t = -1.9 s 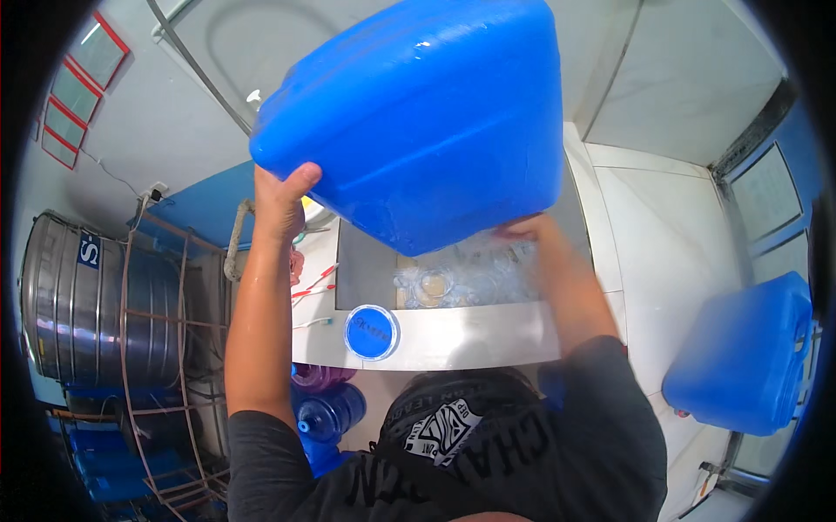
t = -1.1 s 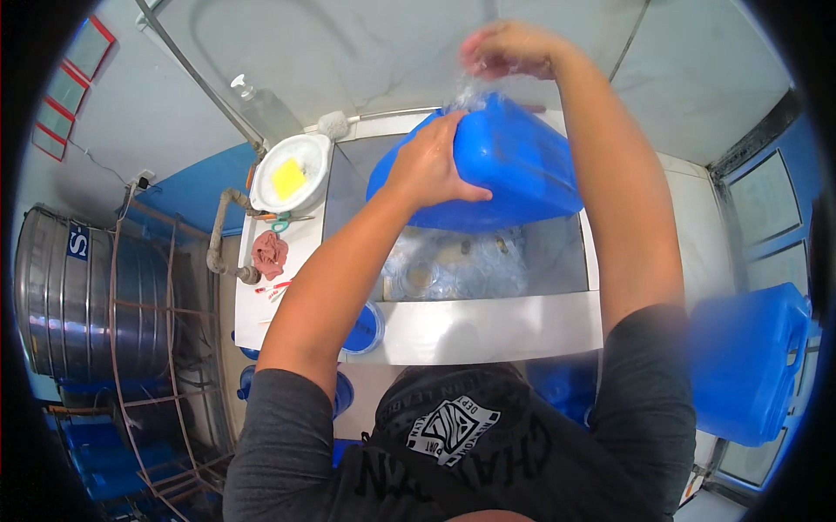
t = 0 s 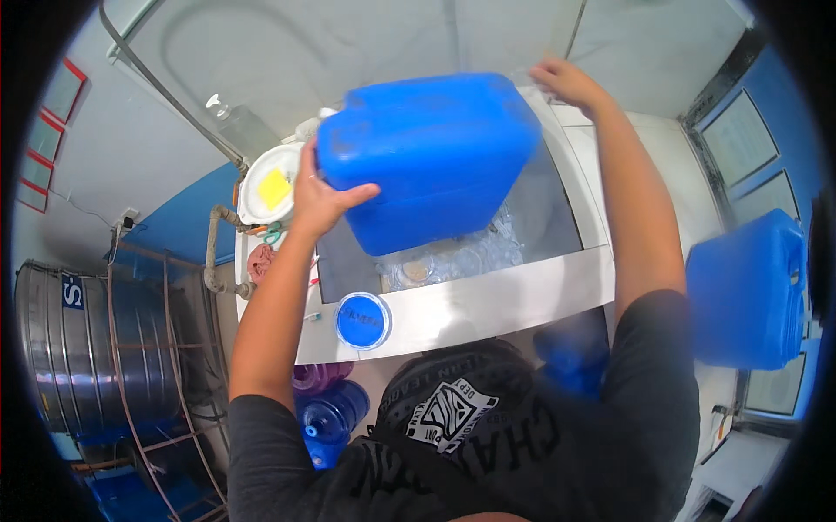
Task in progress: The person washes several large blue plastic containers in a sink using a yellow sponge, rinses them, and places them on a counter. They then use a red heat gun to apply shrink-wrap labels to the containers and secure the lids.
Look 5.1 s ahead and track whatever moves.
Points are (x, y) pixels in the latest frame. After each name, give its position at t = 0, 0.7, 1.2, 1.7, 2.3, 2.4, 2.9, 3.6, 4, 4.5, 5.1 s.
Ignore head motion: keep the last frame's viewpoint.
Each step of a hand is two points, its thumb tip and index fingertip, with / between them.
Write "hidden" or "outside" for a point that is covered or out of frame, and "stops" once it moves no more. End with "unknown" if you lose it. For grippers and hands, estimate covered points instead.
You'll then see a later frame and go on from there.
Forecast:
large blue plastic container: (425, 157) (474, 156) (592, 111) (649, 199) (635, 433) (650, 449) (711, 466) (719, 460) stops
blue lid with white rim: (362, 320) (362, 320) (362, 320) (362, 320) (362, 320) (362, 320) (362, 320) (362, 320) (362, 320) (375, 292) (440, 129)
left hand: (378, 187)/(330, 132) (388, 154)/(355, 105) outside (563, 120)/(508, 33) (556, 513)/(595, 413) outside/(615, 450) (654, 519)/(684, 479) (613, 472)/(632, 438) (444, 361)/(408, 329) (399, 314)/(341, 270) (329, 314)/(308, 306)
right hand: (535, 73)/(535, 76) (655, 177)/(629, 167) (779, 140)/(727, 96) (757, 252)/(711, 211) (705, 444)/(703, 400) (710, 456)/(710, 416) (723, 462)/(726, 449) (681, 511)/(674, 513) (613, 417)/(614, 411) (410, 289)/(418, 274) (448, 102)/(453, 107)

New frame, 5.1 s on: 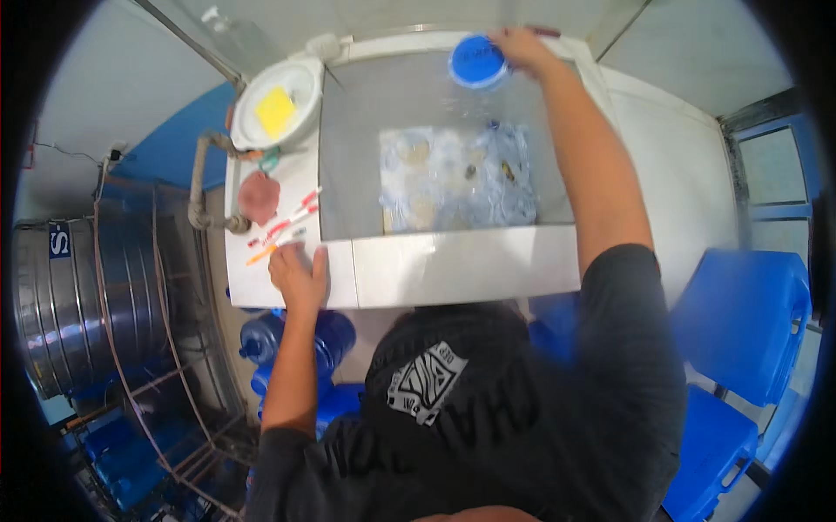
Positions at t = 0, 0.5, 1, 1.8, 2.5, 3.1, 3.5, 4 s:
blue lid with white rim: (477, 61) (497, 57) (483, 60) (515, 104) (599, 478) (646, 409) stops
translucent bluish-purple lid: (604, 507) (604, 507) (604, 507) (604, 507) (604, 507) (604, 507) (609, 498) (674, 384)
left hand: (327, 253)/(303, 243) (412, 279)/(410, 238) (320, 273)/(303, 236) (312, 258)/(299, 224) (355, 215)/(312, 193) (419, 334)/(407, 299) (358, 379)/(371, 365) (350, 385)/(341, 368)
right hand: (490, 34)/(493, 40) (501, 45)/(507, 32) (503, 33)/(503, 40) (541, 114)/(553, 102) (595, 483)/(594, 477) (607, 476)/(618, 478) (605, 487)/(606, 498) (646, 371)/(669, 370)

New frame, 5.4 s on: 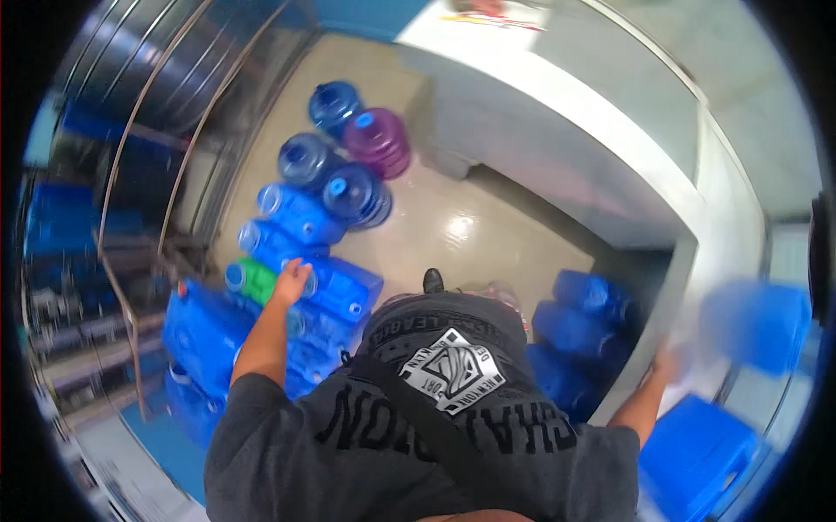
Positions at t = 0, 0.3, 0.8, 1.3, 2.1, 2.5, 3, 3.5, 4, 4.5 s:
large blue plastic container: (342, 287) (342, 287) (342, 287) (340, 284) (529, 104) (667, 52) (635, 66) (610, 89) stops
dull blue screw lid: (306, 279) (306, 279) (306, 279) (306, 279) (347, 115) outside (587, 26) (544, 47) stops
left hand: (313, 272)/(305, 266) (300, 386)/(294, 388) (382, 458)/(379, 462) (402, 499)/(399, 497) (354, 203)/(470, 99) (626, 39)/(614, 4) (592, 29)/outside (631, 76)/(632, 55) (634, 54)/(621, 52) (636, 78)/(630, 68)
right hand: (668, 335)/(688, 347) (611, 210)/(625, 196) (349, 203)/(347, 196) (340, 302)/(345, 285) (564, 128)/(565, 74) (683, 52)/(695, 50) (644, 53)/(650, 52) (633, 63)/(630, 61) (660, 48)/(655, 49) (622, 22)/(622, 24)

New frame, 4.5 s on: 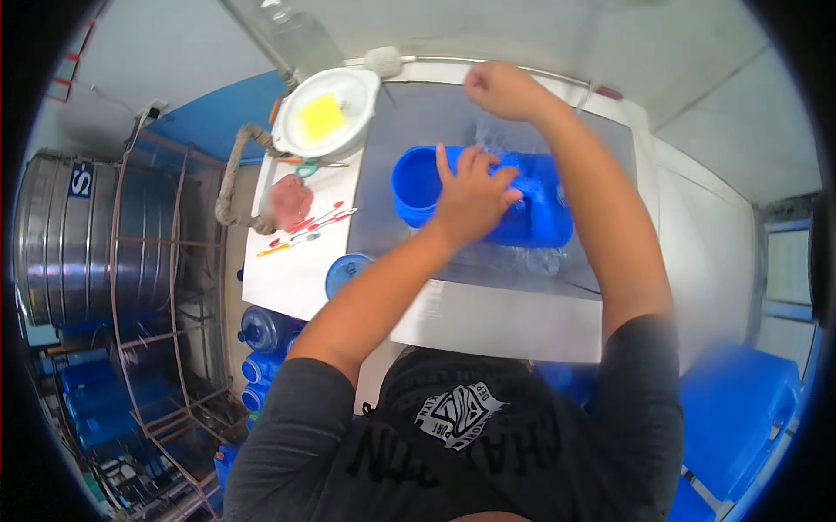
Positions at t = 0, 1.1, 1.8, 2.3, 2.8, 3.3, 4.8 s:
large blue plastic container: (486, 196) (512, 171) (525, 178) (537, 210) (527, 194) (527, 192) (457, 205)
yellow sponge: (321, 116) (567, 99) (541, 135) (524, 174) (566, 164) (550, 110) (388, 25)
left hand: (514, 192)/(507, 169) (514, 170)/(489, 137) (515, 184)/(487, 145) (492, 210)/(502, 168) (521, 202)/(533, 149) (468, 115)/(453, 106) (416, 136)/(391, 127)
right hand: (468, 95)/(473, 94) (561, 109)/(579, 93) (546, 141)/(551, 126) (525, 160)/(531, 163) (560, 159)/(557, 159) (543, 134)/(550, 110) (389, 37)/(391, 19)

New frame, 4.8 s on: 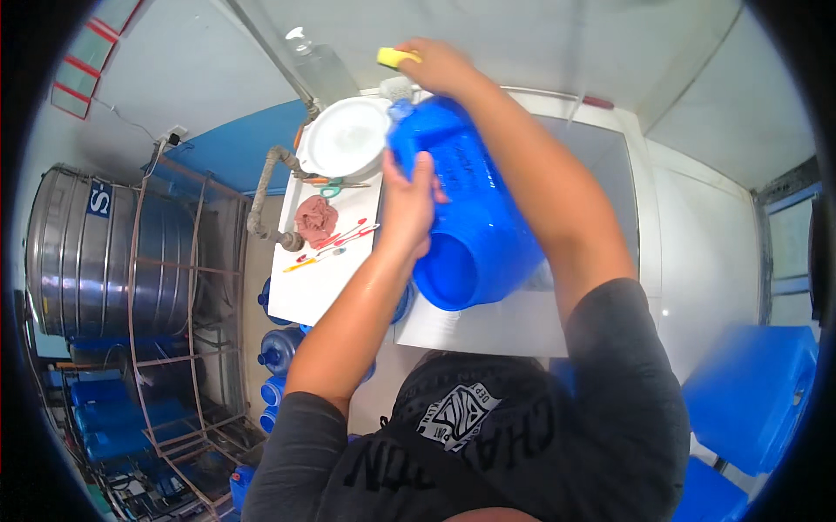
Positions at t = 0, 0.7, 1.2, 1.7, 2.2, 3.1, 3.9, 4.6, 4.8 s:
large blue plastic container: (468, 202) (522, 196) (526, 194) (520, 200) (523, 199) (504, 194) (546, 192) (519, 189) (522, 200)
yellow sponge: (396, 57) (355, 144) stops
left hand: (427, 152)/(404, 148) (541, 150)/(517, 133) (540, 146)/(525, 134) (526, 158)/(511, 144) (529, 156)/(515, 142) (485, 131)/(467, 130) (533, 172)/(536, 137) (500, 171)/(491, 137) (495, 183)/(493, 152)
right hand: (396, 68)/(396, 52) (558, 99)/(554, 102) (541, 98)/(544, 94) (534, 126)/(547, 127) (533, 124)/(551, 128) (536, 114)/(533, 117) (539, 89)/(536, 85) (557, 120)/(562, 122) (548, 97)/(551, 109)

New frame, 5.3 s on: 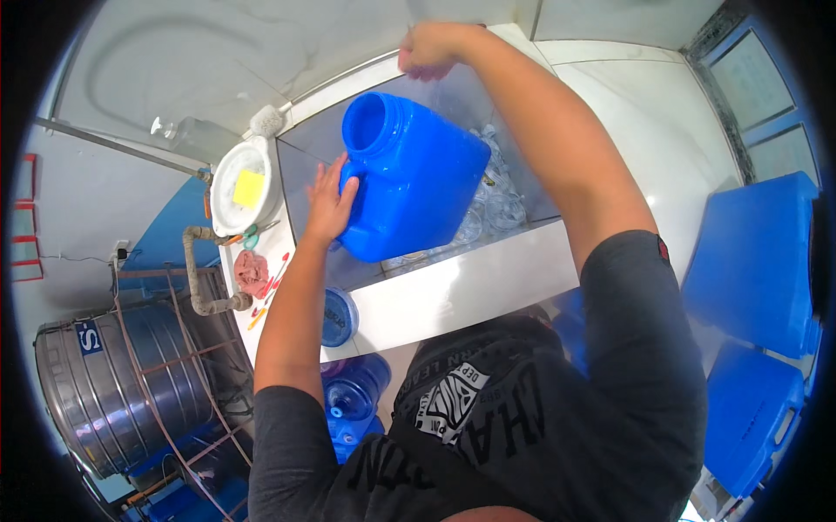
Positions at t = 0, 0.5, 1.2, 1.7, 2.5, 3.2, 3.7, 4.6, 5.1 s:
large blue plastic container: (408, 176) (442, 149) (438, 155) (409, 116) (365, 72) (435, 124) (437, 116) (470, 180) (523, 228)
left hand: (359, 177)/(346, 153) (432, 108)/(423, 92) (440, 132)/(414, 105) (322, 157)/(346, 156) (254, 233)/(245, 168) (431, 151)/(381, 77) (428, 115)/(374, 55) (404, 239)/(358, 108) (395, 273)/(443, 103)
right hand: (408, 65)/(416, 70) (388, 50)/(393, 56) (434, 104)/(413, 80) (411, 68)/(408, 43) (433, 118)/(415, 122) outside outside (521, 66)/(528, 69) (660, 346)/(661, 344)

